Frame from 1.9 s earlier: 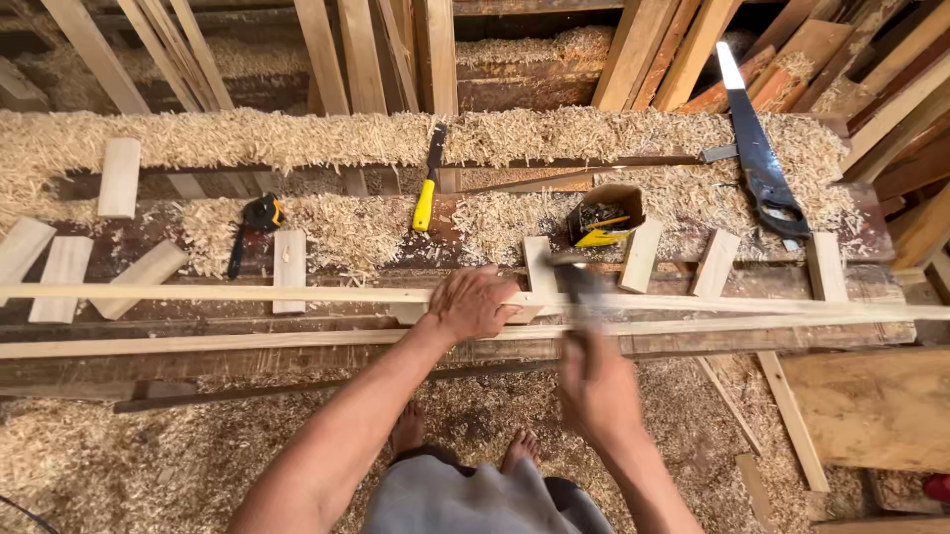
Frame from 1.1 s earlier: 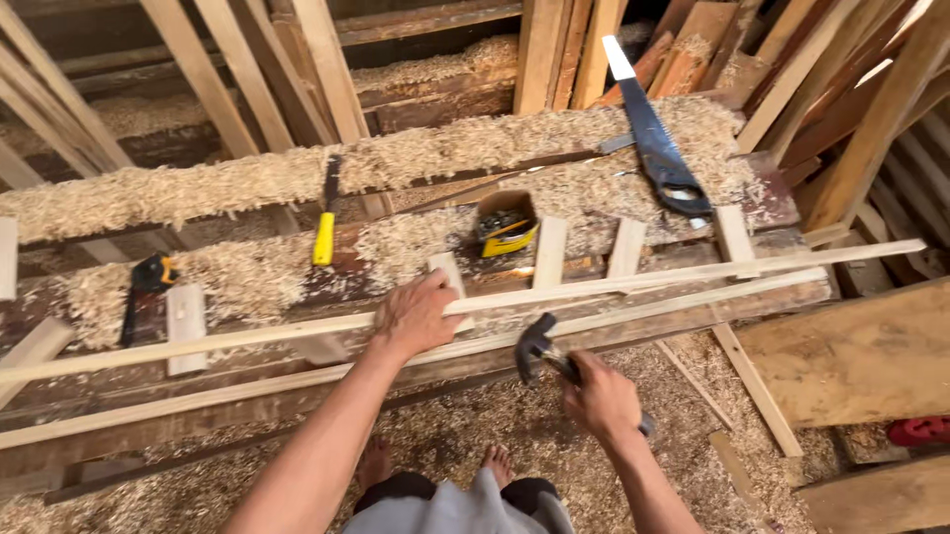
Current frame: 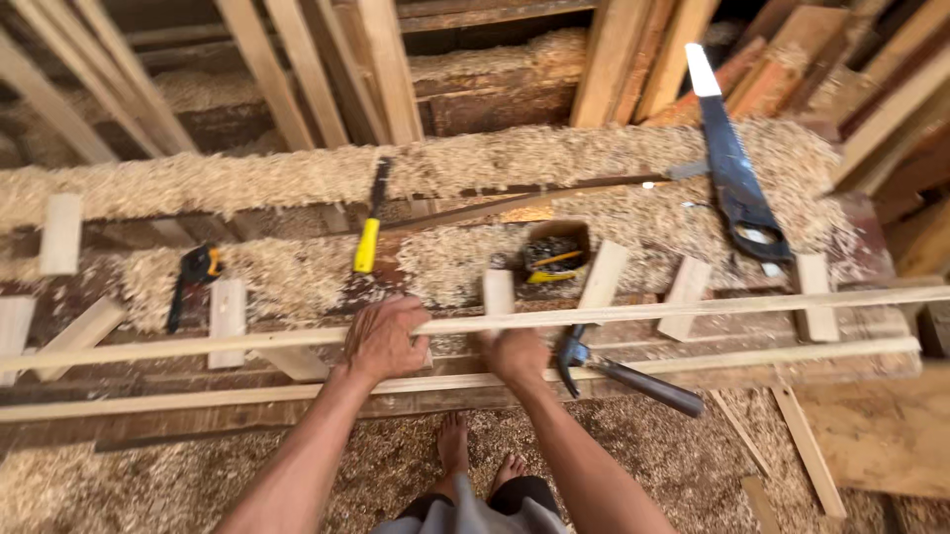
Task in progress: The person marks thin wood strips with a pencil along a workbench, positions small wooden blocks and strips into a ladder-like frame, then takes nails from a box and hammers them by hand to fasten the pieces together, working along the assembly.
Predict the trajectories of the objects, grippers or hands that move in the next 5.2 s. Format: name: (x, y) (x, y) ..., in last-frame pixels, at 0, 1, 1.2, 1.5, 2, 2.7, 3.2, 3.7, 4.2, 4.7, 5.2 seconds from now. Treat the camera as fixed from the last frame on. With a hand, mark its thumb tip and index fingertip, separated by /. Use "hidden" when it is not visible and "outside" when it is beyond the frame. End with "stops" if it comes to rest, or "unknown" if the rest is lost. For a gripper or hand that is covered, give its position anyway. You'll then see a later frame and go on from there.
claw hammer: (616, 374) (616, 374) (616, 374) (616, 374) (616, 374) (616, 374) (616, 374) (610, 371) (533, 293) (534, 294) (541, 287)
long thin wood strip: (445, 325) (469, 328) (473, 329) (472, 331) (475, 327) (476, 329) (479, 327) (477, 329) (445, 334) (426, 338) (426, 338)
small wooden block: (499, 300) (520, 348) (519, 344) (516, 351) (517, 348) (517, 347) (524, 347) stops
left hand: (420, 338)/(423, 335) (487, 333)/(490, 322) (486, 336)/(486, 319) (511, 335)/(509, 318) (506, 334)/(511, 311) (505, 335)/(511, 312) (503, 337)/(506, 317) (504, 334)/(504, 311) (515, 336)/(505, 328) (492, 270)/(485, 220) (498, 291)/(497, 280)
right hand: (483, 336)/(506, 343) (516, 353)/(514, 337) (519, 343)/(518, 327) (527, 336)/(524, 331) (523, 333)/(523, 327) (523, 335)/(519, 331) (527, 339)/(535, 335) (610, 377)/(617, 372) (512, 296)/(520, 290) (492, 304)/(514, 276) (508, 296)/(520, 284)

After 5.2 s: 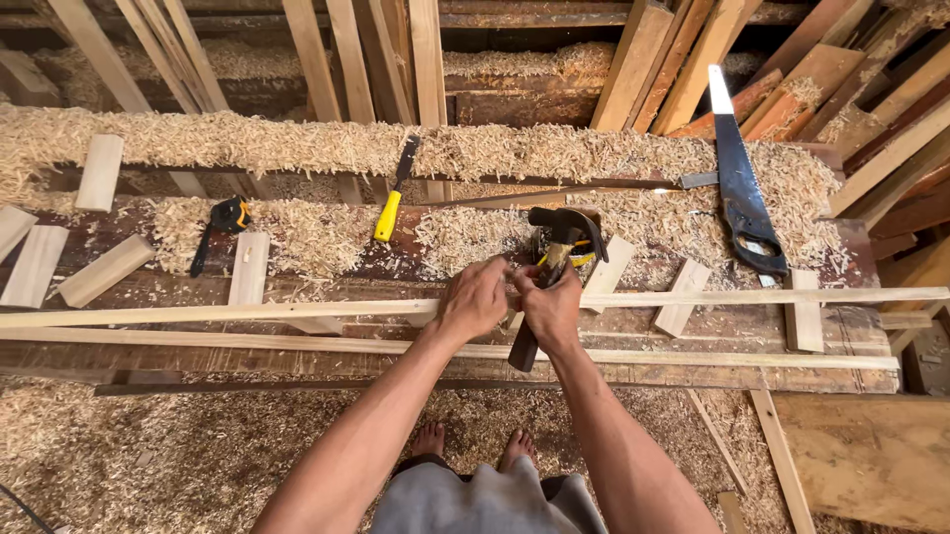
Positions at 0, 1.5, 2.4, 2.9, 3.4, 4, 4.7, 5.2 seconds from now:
claw hammer: (551, 270) (592, 323) (583, 322) (587, 323) (578, 327) (601, 307) (583, 316) (632, 393)
long thin wood strip: (433, 306) (454, 307) (448, 299) (447, 301) (449, 306) (444, 308) (447, 306) (470, 308)
left hand: (508, 274)/(508, 264) (535, 298)/(535, 300) (523, 307)/(523, 286) (523, 310)/(520, 298) (524, 305)/(528, 291) (525, 315)/(519, 302) (528, 313)/(529, 299) (556, 324)/(549, 296)
right hand: (519, 276)/(531, 267) (577, 339)/(577, 327) (575, 328)/(580, 325) (577, 325)/(581, 316) (569, 334)/(580, 317) (585, 331)/(595, 314) (569, 330)/(574, 325) (628, 399)/(641, 386)

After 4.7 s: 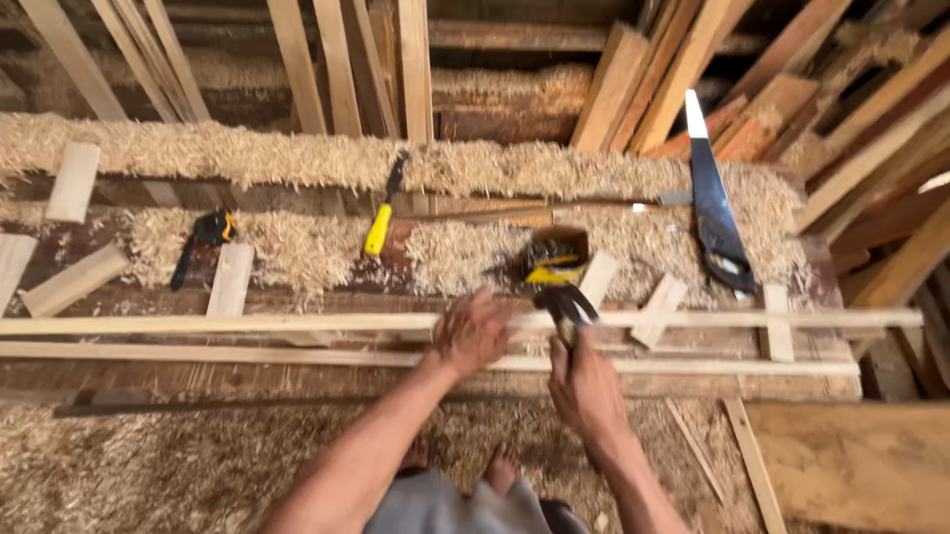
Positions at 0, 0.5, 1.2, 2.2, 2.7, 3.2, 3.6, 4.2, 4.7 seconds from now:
claw hammer: (570, 329) (616, 404) (696, 367) (696, 367) (696, 367) (696, 367) (696, 367) (696, 367) (689, 357)
long thin wood strip: (438, 320) (454, 323) (462, 319) stops
small wooden block: (597, 279) (597, 279) (595, 281) (647, 342) (637, 340) (639, 341) (639, 340) (646, 336) (646, 336)
left hand: (516, 327)/(517, 313) (543, 337)/(536, 310) (532, 279)/(537, 278) (560, 326)/(563, 307) (592, 331)/(599, 309) (591, 326)/(585, 315) (590, 324)/(586, 314) (588, 325)/(581, 316) (596, 326)/(593, 306)
right hand: (558, 344)/(562, 338) (613, 410)/(625, 397) (564, 312)/(586, 304) (598, 352)/(596, 338) (602, 330)/(598, 329) (599, 328)/(592, 322) (596, 327)/(588, 324) (619, 339)/(636, 328) (688, 360)/(689, 353)

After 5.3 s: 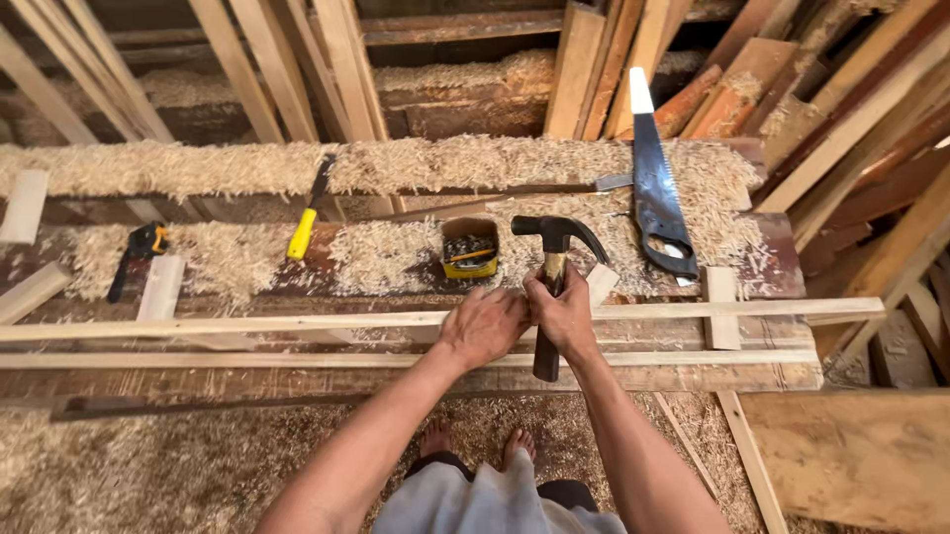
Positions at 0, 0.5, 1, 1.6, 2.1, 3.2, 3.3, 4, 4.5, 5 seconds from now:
claw hammer: (554, 274) (551, 273) (555, 274) (597, 279) (588, 313) (583, 332) (584, 333) (588, 320) (602, 319) (597, 320)
left hand: (523, 323)/(516, 312) (476, 238)/(500, 236) (497, 289)/(511, 282) (531, 306)/(538, 305) (536, 309)/(540, 307) (534, 317)/(538, 303) (531, 325)/(532, 303) (527, 322)/(532, 312) (538, 320)/(531, 307) (534, 328)/(526, 313)
right hand: (529, 278)/(538, 277) (514, 287)/(534, 277) (525, 281)/(540, 273) (595, 265)/(585, 277) (580, 324)/(587, 297) (579, 344)/(593, 316) (580, 344)/(592, 323) (578, 328)/(589, 314) (594, 327)/(606, 324) (577, 335)/(575, 338)

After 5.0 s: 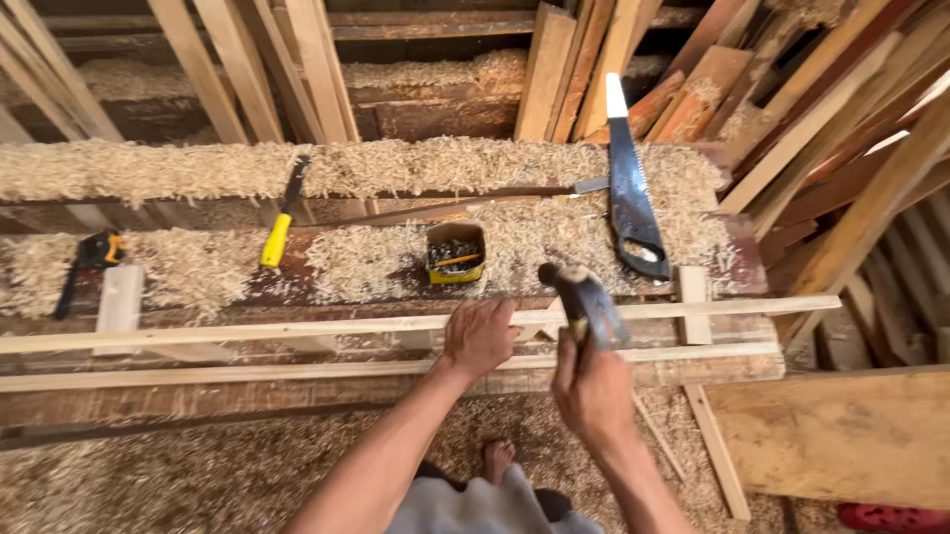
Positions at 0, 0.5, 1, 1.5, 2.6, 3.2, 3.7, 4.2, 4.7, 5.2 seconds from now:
claw hammer: (586, 320) (626, 402) (654, 328) (652, 336) (652, 336) (652, 336) (652, 336) (652, 336) (648, 345) (725, 296)
long thin wood strip: (368, 325) (354, 329) (382, 330) (381, 325) (347, 348) (347, 348) (347, 348) (347, 348) (385, 343) (416, 325)
left hand: (518, 329)/(509, 314) (518, 333)/(535, 312) (534, 335)/(538, 314) (522, 311)/(515, 297) (442, 298)/(446, 293) (437, 286)/(441, 270) (433, 282)/(441, 273) (529, 303)/(533, 301) (579, 305)/(589, 286) (593, 334)/(584, 312)
right hand: (565, 336)/(561, 338) (606, 409)/(621, 409) (621, 325)/(622, 315) (540, 358)/(537, 354) (445, 249)/(449, 248) (460, 257)/(450, 262) (465, 248)/(457, 248) (556, 287)/(562, 294) (644, 357)/(665, 350) (721, 317)/(729, 319)

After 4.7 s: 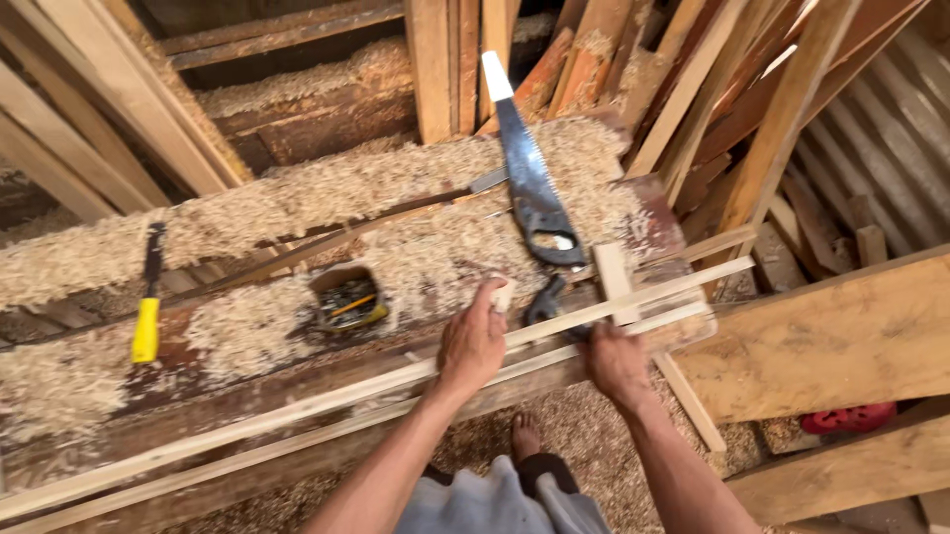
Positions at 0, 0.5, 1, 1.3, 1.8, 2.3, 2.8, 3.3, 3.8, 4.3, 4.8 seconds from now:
claw hammer: (582, 329) (646, 261) (656, 277) stops
long thin wood strip: (297, 411) (323, 387) (322, 404) (319, 392) (300, 393) (304, 385) (310, 387) (307, 391) (312, 391) (311, 392) (319, 390)
small wooden block: (502, 295) (502, 295) (483, 294) (518, 322) (578, 352) (549, 325) (537, 328) stops
left hand: (494, 318)/(501, 294) (517, 343)/(504, 320) (462, 308)/(471, 283) (465, 298)/(477, 295) (523, 321)/(516, 311) (509, 314)/(493, 318) (514, 325)/(507, 311) (518, 325)/(501, 317) (525, 326)/(518, 305) (522, 323)/(519, 304) (517, 327)/(513, 309)
right hand: (581, 342)/(600, 329) (647, 282)/(655, 282) (457, 314)/(501, 295) (513, 313)/(515, 314) (567, 363)/(564, 350) (551, 324)/(537, 321) (538, 319)/(531, 308) (536, 318)/(528, 315) (536, 319)/(530, 317) (535, 318)/(524, 316) (530, 321)/(521, 321)

